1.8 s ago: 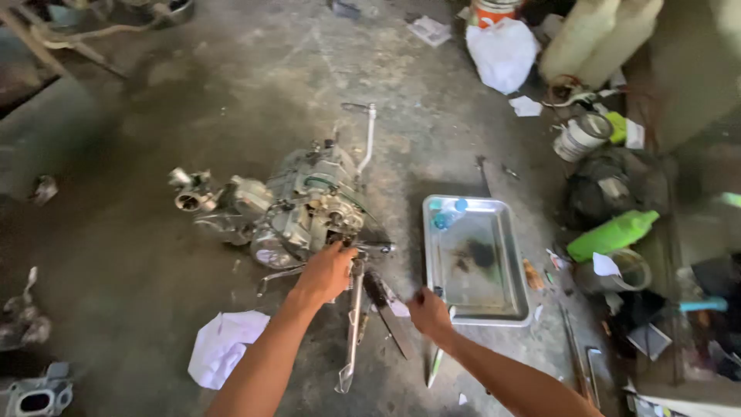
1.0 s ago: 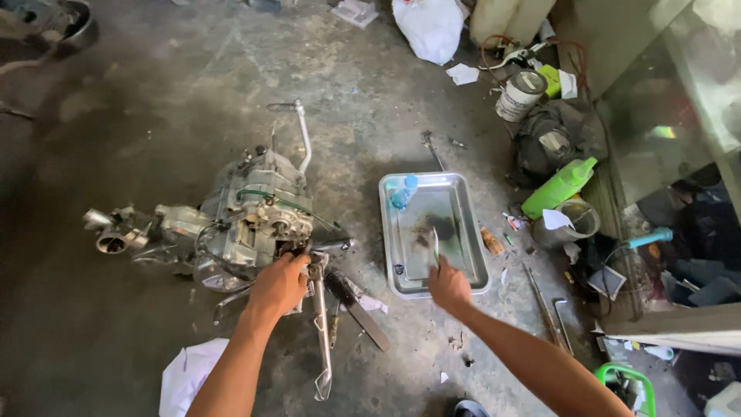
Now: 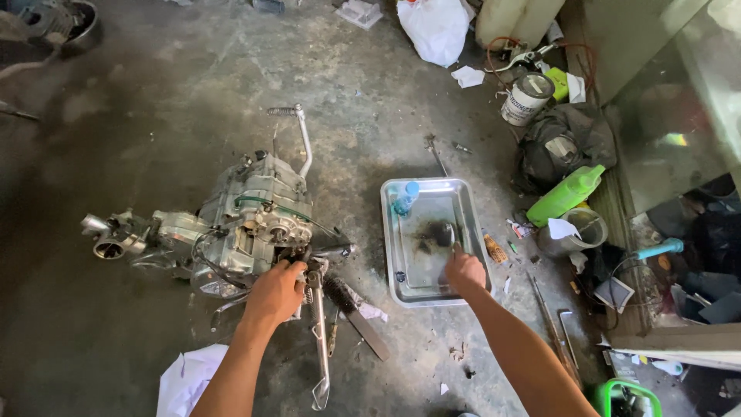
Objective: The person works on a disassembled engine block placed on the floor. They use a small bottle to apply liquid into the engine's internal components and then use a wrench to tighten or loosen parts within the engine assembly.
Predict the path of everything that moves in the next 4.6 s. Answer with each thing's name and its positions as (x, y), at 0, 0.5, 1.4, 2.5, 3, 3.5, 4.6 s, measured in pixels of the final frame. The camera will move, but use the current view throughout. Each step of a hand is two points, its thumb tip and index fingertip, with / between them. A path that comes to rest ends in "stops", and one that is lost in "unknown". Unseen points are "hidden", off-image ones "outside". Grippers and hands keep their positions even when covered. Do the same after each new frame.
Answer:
green and white toothbrush: (456, 251) (442, 252) (410, 299) stops
small clear plastic bottle with blue cap and label: (405, 199) (405, 199) (405, 199) (405, 199) (398, 196) (341, 217) (334, 194)
left hand: (299, 285)/(304, 270) (298, 284)/(302, 272) (300, 283)/(303, 270) (272, 264)/(264, 256) (264, 267)/(255, 262) (276, 277)/(272, 270) (278, 278)/(275, 271)
right hand: (455, 254)/(459, 254) (444, 271)/(444, 257) (406, 269)/(414, 263) (394, 207)/(421, 185) (386, 200)/(407, 182) (333, 235)/(337, 201) (329, 206)/(325, 184)

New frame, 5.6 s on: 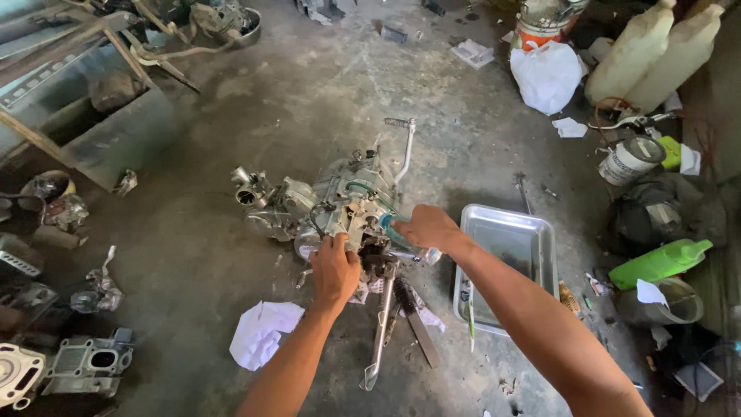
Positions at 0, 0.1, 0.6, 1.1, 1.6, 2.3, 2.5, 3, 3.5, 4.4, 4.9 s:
small clear plastic bottle with blue cap and label: (410, 239) (403, 241) (395, 246) (393, 246) (392, 251) (425, 242) (419, 240) (414, 247) (417, 243) (422, 250) (425, 241)
left hand: (350, 253)/(347, 240) (343, 251)/(339, 234) (317, 249)/(321, 230) stops
right hand: (398, 227)/(419, 241) (402, 237)/(414, 249) (401, 244)/(403, 239) (386, 230)/(411, 249) (383, 235)/(400, 250) (419, 244)/(431, 232) (403, 233)/(423, 228) (393, 238)/(415, 235) (402, 232)/(422, 235) (410, 249)/(432, 246) (408, 238)/(431, 236)

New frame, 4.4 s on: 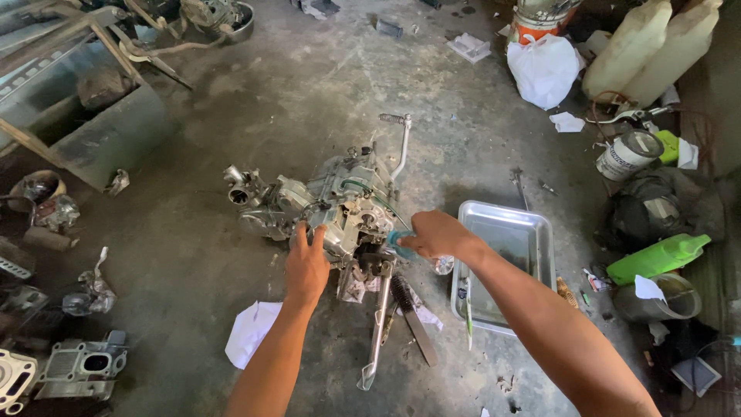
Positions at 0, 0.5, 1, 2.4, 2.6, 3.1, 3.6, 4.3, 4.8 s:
right hand: (408, 249)/(430, 246) (406, 238)/(429, 236) (408, 241)/(431, 235) (404, 255)/(426, 251) (402, 248)/(425, 244) (414, 247)/(430, 239) (407, 239)/(426, 236) (419, 236)/(438, 231) (417, 236)/(438, 233)

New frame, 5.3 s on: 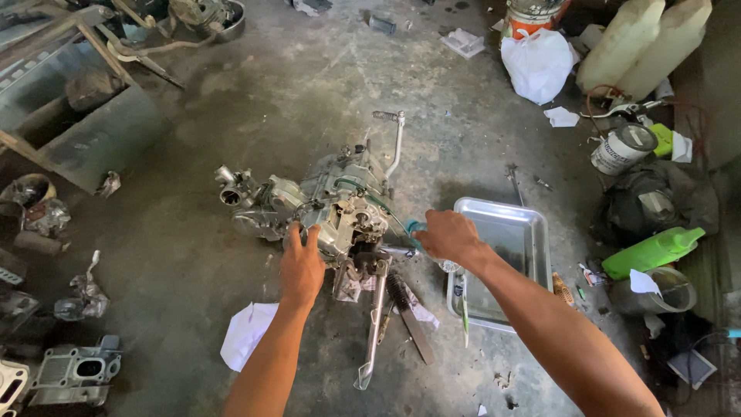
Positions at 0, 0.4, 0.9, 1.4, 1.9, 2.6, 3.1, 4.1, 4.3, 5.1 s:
small clear plastic bottle with blue cap and label: (432, 244) (433, 245) (434, 248) (433, 252) (433, 253) (434, 249) (430, 257) (431, 261) (425, 259) (413, 265)
right hand: (419, 240)/(436, 232) (418, 237)/(435, 231) (419, 240)/(439, 236) (428, 254)/(440, 246) (425, 251)/(439, 243) (425, 246)/(440, 237) (421, 257)/(435, 249) (419, 262)/(433, 254) (417, 263)/(431, 253) (398, 262)/(413, 254)

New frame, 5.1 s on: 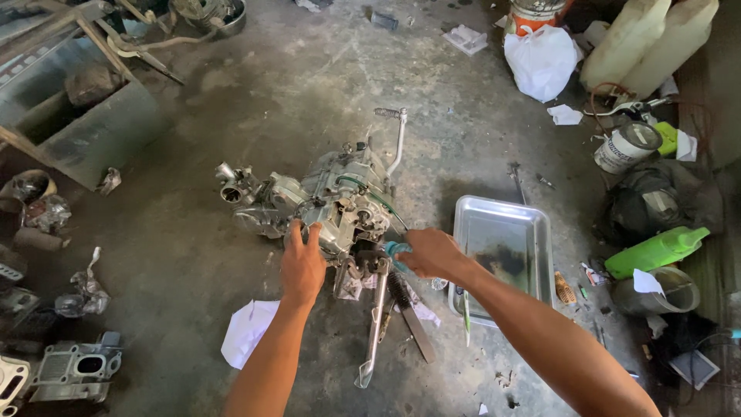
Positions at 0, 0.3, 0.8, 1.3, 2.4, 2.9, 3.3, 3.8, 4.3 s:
small clear plastic bottle with blue cap and label: (415, 263) (414, 262) (415, 258) (417, 257) (382, 271) (388, 267) (382, 263) (395, 242) (402, 238)
right hand: (400, 260)/(415, 252) (400, 259)/(416, 251) (401, 258)/(417, 247) (403, 254)/(418, 247) (373, 248)/(376, 266) (384, 242)/(382, 263) (380, 240)/(386, 255) (394, 221)/(400, 234) (399, 217)/(405, 234)

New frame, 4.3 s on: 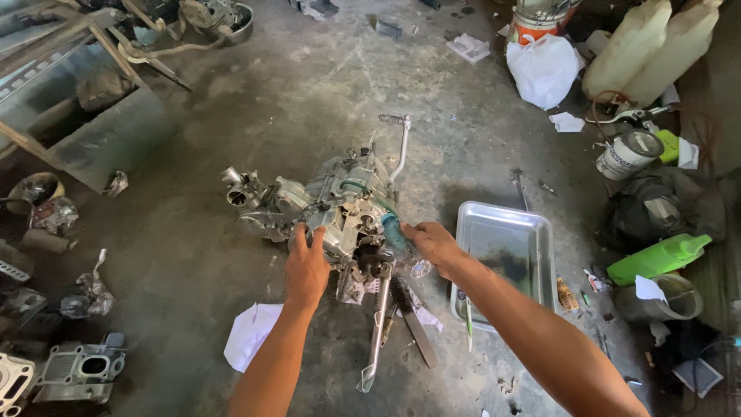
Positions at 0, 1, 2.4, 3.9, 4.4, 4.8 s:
small clear plastic bottle with blue cap and label: (403, 243) (435, 249) (400, 233) (382, 243) (389, 236) (397, 230)
right hand: (400, 222)/(406, 239) (429, 232)/(437, 243) (399, 216)/(400, 220) (385, 236)/(380, 229) (375, 217)/(395, 233) (388, 216)/(399, 223)

